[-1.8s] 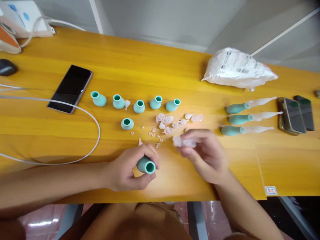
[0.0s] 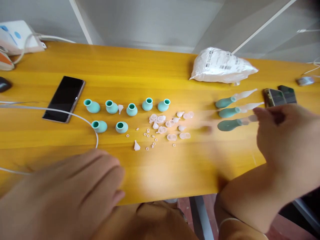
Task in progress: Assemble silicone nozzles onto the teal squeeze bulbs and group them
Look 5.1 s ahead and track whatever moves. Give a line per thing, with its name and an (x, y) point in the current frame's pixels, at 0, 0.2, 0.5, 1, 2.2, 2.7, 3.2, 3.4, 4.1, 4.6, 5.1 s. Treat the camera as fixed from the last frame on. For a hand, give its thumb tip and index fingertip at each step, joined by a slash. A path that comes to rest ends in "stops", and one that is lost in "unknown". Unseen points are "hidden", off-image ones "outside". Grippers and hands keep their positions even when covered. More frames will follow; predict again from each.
teal squeeze bulb: (229, 125) (220, 129) (165, 191) (151, 178) (143, 181) (129, 165) (133, 161) (133, 159) (135, 163) (137, 164) (138, 165)
white silicone nozzle tip: (255, 118) (263, 119) (173, 156) (146, 146) (158, 177) (146, 165) (145, 166) (146, 164) (146, 173) (149, 174) (210, 103)
clear plastic nozzle collar: (245, 121) (246, 123) (171, 166) (147, 156) (150, 182) (130, 163) (136, 157) (135, 154) (139, 155) (142, 157) (144, 156)
right hand: (256, 113)/(260, 117) (259, 108)/(252, 119) (173, 144)/(175, 152) (160, 162)/(150, 154) (162, 174)/(167, 189) (152, 164)/(152, 163) (158, 172)/(147, 169) (160, 164)/(157, 162) (154, 176)/(147, 170) (153, 186)/(152, 185) (208, 107)/(206, 100)

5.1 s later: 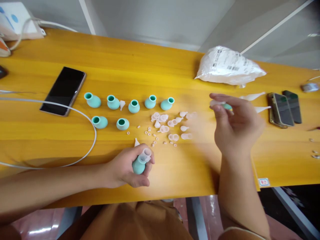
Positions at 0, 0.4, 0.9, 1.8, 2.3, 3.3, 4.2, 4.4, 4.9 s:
teal squeeze bulb: (139, 165) (139, 163) (146, 176) hidden hidden (103, 139) stops
white silicone nozzle tip: (216, 104) (201, 113) stops
clear plastic nozzle collar: (146, 155) (146, 153) (157, 177) (195, 126) stops
teal squeeze bulb: (231, 115) (231, 115) (231, 115) (231, 115) hidden hidden (149, 175) (149, 175) (147, 174)
white silicone nozzle tip: (262, 109) (262, 109) (262, 109) (262, 109) (262, 109) hidden (156, 147) (157, 147) (152, 145)
clear plastic nozzle collar: (247, 112) (247, 112) (247, 112) (247, 112) (247, 112) hidden (153, 157) (154, 157) (150, 155)
left hand: (152, 191)/(150, 164) (148, 177)/(151, 160) (153, 189)/(151, 172) (124, 149)/(129, 150) (98, 147)/(112, 151) (157, 207)/(159, 155) (152, 173)/(156, 171) (153, 174)/(155, 171) (151, 172)/(154, 169)
right hand: (214, 108)/(212, 100) (201, 113)/(199, 111) (145, 186)/(154, 178) (196, 124)/(210, 135) (216, 111)/(225, 125) unknown

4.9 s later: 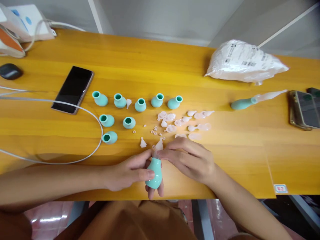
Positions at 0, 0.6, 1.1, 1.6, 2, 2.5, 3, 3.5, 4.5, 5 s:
teal squeeze bulb: (154, 173) (150, 171) (150, 176) (140, 162) (140, 161) (142, 165) (141, 162) (143, 161) (145, 165) (145, 166)
white silicone nozzle tip: (159, 145) (156, 143) (178, 166) (157, 167) (153, 166) (154, 171) (153, 166) (155, 163) (201, 131) (217, 119)
clear plastic nozzle collar: (157, 154) (154, 153) (167, 171) (133, 170) (133, 165) (141, 174) (140, 166) (142, 163) (148, 165) (150, 165)
left hand: (159, 172)/(160, 169) (152, 172)/(156, 168) (161, 194)/(161, 182) (157, 175)/(155, 162) (156, 172)/(151, 161) (156, 181)/(152, 168) (154, 174)/(150, 163) (157, 169)/(151, 163) (159, 175)/(153, 173) (160, 175)/(154, 172)
right hand: (166, 157)/(157, 153) (179, 141)/(174, 137) (174, 164)/(183, 177) (163, 165)/(157, 171) (163, 172)/(153, 162) (161, 177)/(159, 176) (165, 170)/(159, 165) (170, 150)/(164, 141) (243, 96)/(238, 98) (216, 118)/(216, 119)

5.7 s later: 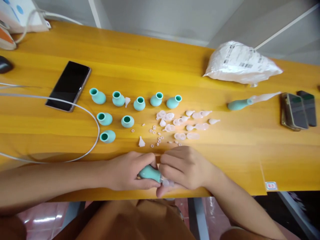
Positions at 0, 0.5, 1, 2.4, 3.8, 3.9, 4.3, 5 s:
teal squeeze bulb: (150, 174) (154, 186) hidden hidden (121, 141) stops
clear plastic nozzle collar: (167, 181) (206, 172) (222, 105) (214, 112) stops
teal squeeze bulb: (238, 105) (238, 105) hidden (265, 86) (153, 159) (153, 158) (153, 161) (154, 167)
white silicone nozzle tip: (269, 96) (269, 96) (269, 96) outside (170, 141) (169, 140) (164, 139) (162, 144)
clear plastic nozzle collar: (256, 99) (256, 99) hidden (297, 91) (164, 147) (163, 145) (161, 145) (161, 151)
left hand: (160, 183)/(151, 171) (160, 196)/(162, 190) (117, 148)/(124, 147) (133, 158)/(128, 153) (150, 150)/(152, 182) (150, 150)/(151, 184) (150, 154)/(152, 187) (154, 163)/(149, 200)
right hand: (156, 194)/(168, 174) (219, 177)/(193, 171) (224, 108)/(211, 98) (296, 104)/(309, 99) (171, 150)/(166, 147) (172, 148)/(167, 147) (171, 149)/(163, 146) (165, 157)/(162, 151)

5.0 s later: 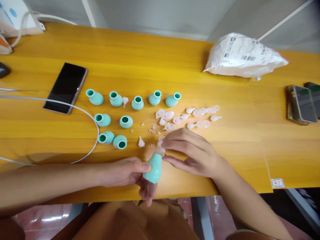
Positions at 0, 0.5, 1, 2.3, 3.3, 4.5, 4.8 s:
teal squeeze bulb: (153, 168) (153, 171) (155, 175) (154, 188) (144, 180) (143, 182) (136, 168)
white silicone nozzle tip: (161, 143) (161, 144) (164, 146) (168, 157) (154, 155) (164, 173) (155, 163)
clear plastic nozzle collar: (159, 151) (159, 152) (161, 156) (163, 168) (151, 166) (156, 181) (133, 162)
left hand: (153, 163)/(149, 201) (155, 167)/(148, 208) (155, 172)/(150, 212) (158, 200)/(147, 218) (152, 190)/(152, 186) (156, 195)/(148, 188) (151, 177)/(148, 162)
right hand: (165, 157)/(161, 151) (166, 159)/(162, 155) (174, 166)/(172, 167) (183, 136)/(180, 136) (172, 166)/(178, 160) (162, 165)/(167, 181) (159, 163)/(154, 164)

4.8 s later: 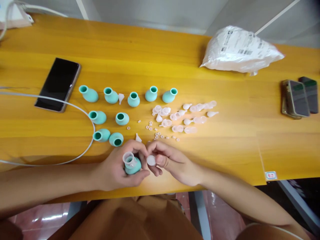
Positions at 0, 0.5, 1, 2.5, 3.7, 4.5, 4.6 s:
teal squeeze bulb: (133, 165) (130, 164) (134, 174) (137, 166) (145, 178) (148, 190) (148, 195)
white silicone nozzle tip: (151, 160) (145, 161) (149, 178) (152, 175) (148, 134) (146, 131) (146, 131)
clear plastic nozzle collar: (129, 159) (123, 165) (134, 172) (139, 151) (159, 172) (165, 165) (171, 166)
left hand: (147, 173)/(144, 159) (147, 164)/(149, 161) (154, 188)/(150, 176) (157, 183)/(152, 172) (155, 193)/(154, 188) (157, 206)/(159, 200) (156, 205)/(159, 202)
right hand: (155, 160)/(150, 161) (150, 165)/(154, 157) (160, 179)/(151, 178) (170, 162)/(164, 150) (154, 141)/(147, 136) (167, 155)/(167, 174) (175, 164)/(168, 171)

